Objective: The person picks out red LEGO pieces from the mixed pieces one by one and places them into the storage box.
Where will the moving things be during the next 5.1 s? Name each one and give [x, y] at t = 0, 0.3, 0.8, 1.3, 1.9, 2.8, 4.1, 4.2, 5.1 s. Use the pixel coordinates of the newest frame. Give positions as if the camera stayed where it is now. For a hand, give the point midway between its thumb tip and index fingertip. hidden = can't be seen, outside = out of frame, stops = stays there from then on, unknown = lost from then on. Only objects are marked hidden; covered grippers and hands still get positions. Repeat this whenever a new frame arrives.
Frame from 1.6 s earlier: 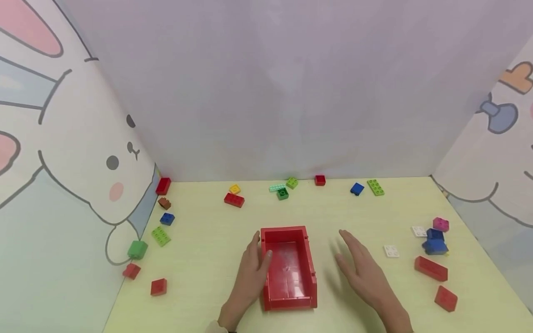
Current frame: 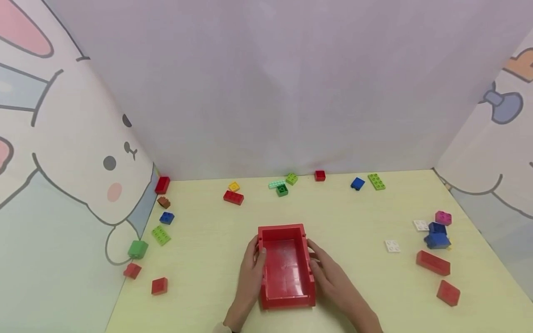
right hand: [310, 250] [307, 251] [305, 252] [311, 255] [336, 250] [365, 253] [409, 263] [412, 264] [429, 277]

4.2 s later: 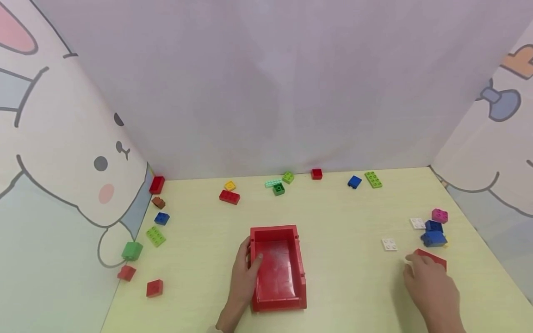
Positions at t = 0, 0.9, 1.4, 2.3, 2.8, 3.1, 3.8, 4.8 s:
short red LEGO brick: hidden hidden hidden hidden [439, 283] [437, 281] [421, 277] [413, 272]
right hand: [409, 263] [426, 275] [435, 286] [439, 284] [434, 277] [429, 271] [428, 263] [418, 261]

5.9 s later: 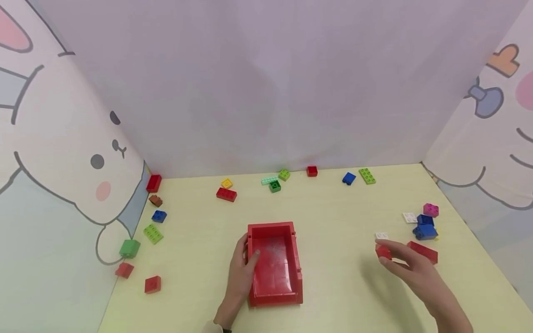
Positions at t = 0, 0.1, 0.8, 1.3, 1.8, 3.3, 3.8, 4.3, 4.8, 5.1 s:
short red LEGO brick: [384, 253] [381, 251] [346, 241] [327, 237] [317, 238] [286, 244] [278, 249] [270, 256] [268, 258] [267, 259]
right hand: [380, 247] [377, 245] [344, 237] [325, 234] [315, 236] [286, 246] [278, 252] [271, 258] stops

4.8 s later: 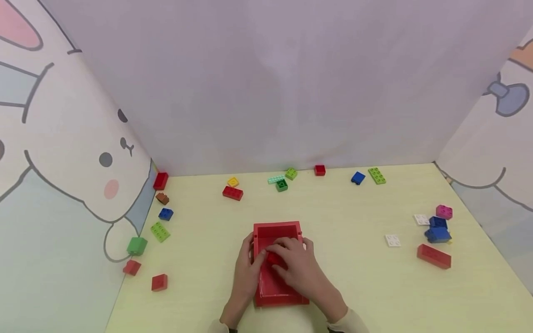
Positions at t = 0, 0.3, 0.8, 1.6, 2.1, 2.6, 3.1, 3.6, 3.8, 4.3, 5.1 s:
right hand: [276, 260] [276, 261] [277, 260] [279, 261] [280, 262] [281, 265] [281, 264] [280, 262] [280, 261] [283, 255] [293, 245]

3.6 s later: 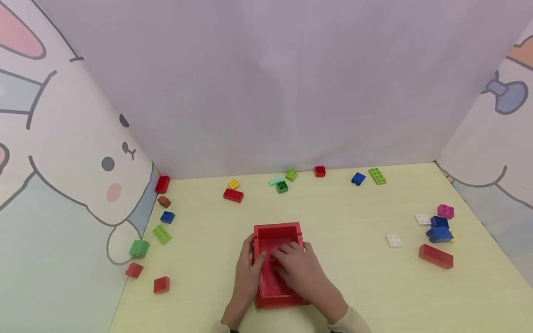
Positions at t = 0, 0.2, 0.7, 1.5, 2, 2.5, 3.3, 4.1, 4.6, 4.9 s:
right hand: [280, 263] [281, 262] [283, 256] [293, 246] [306, 240] [318, 239] [330, 239] [343, 240] [355, 243] [360, 245]

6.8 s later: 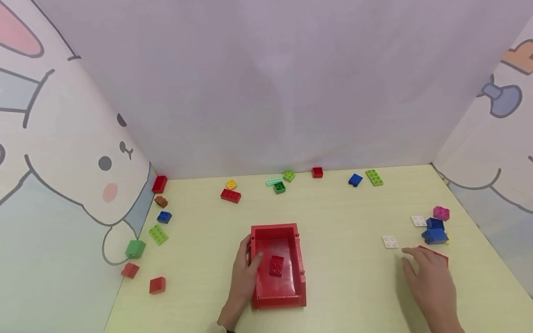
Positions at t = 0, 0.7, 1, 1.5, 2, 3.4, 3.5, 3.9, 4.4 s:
long red LEGO brick: [433, 254] [433, 254] [433, 254] [431, 259] [430, 257] [431, 254] [431, 254] [428, 253] [421, 250]
right hand: [406, 255] [421, 251] [425, 253] [428, 253] [425, 252] [429, 249] [429, 249] [427, 247] [420, 244]

